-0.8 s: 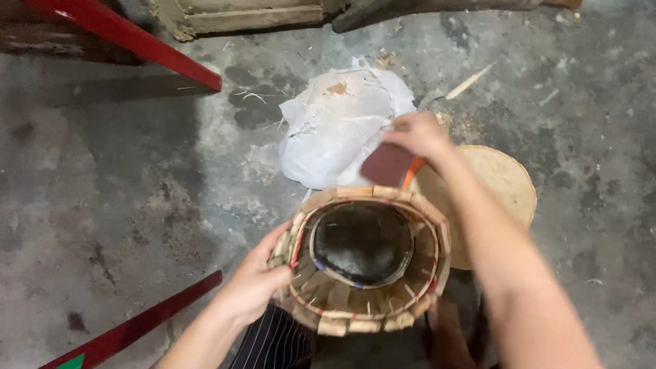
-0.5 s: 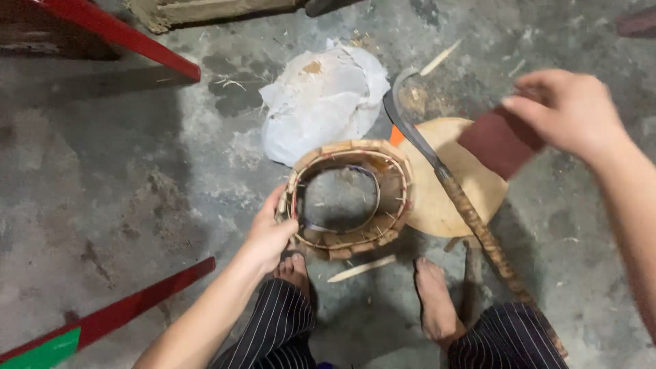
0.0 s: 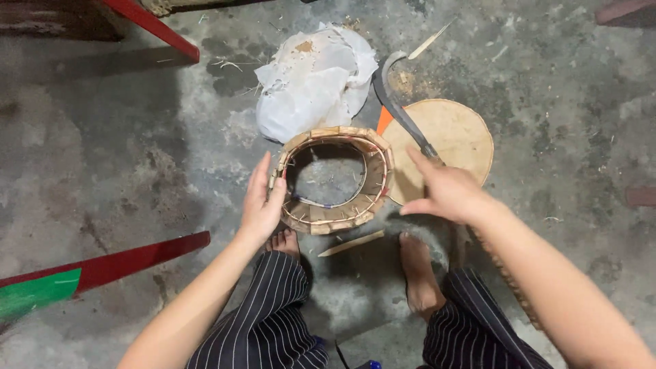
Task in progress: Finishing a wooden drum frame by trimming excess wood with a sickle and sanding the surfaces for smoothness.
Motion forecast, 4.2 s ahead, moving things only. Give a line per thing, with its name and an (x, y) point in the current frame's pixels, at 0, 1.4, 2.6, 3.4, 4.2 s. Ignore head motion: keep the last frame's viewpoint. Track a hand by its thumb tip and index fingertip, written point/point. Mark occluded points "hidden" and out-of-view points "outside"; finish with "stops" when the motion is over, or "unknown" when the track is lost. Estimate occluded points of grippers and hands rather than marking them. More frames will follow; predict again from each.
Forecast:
dark red sandpaper: hidden (429, 220) (388, 239) (394, 227) (396, 220)
left hand: (283, 180)/(270, 152) (262, 166)/(270, 155) (306, 252)/(311, 196) (305, 241)/(311, 216) (307, 243)/(310, 217)
right hand: (399, 215)/(410, 151) (422, 190)/(432, 161) (395, 220)/(388, 211) (399, 211)/(393, 203) (404, 194)/(398, 199)

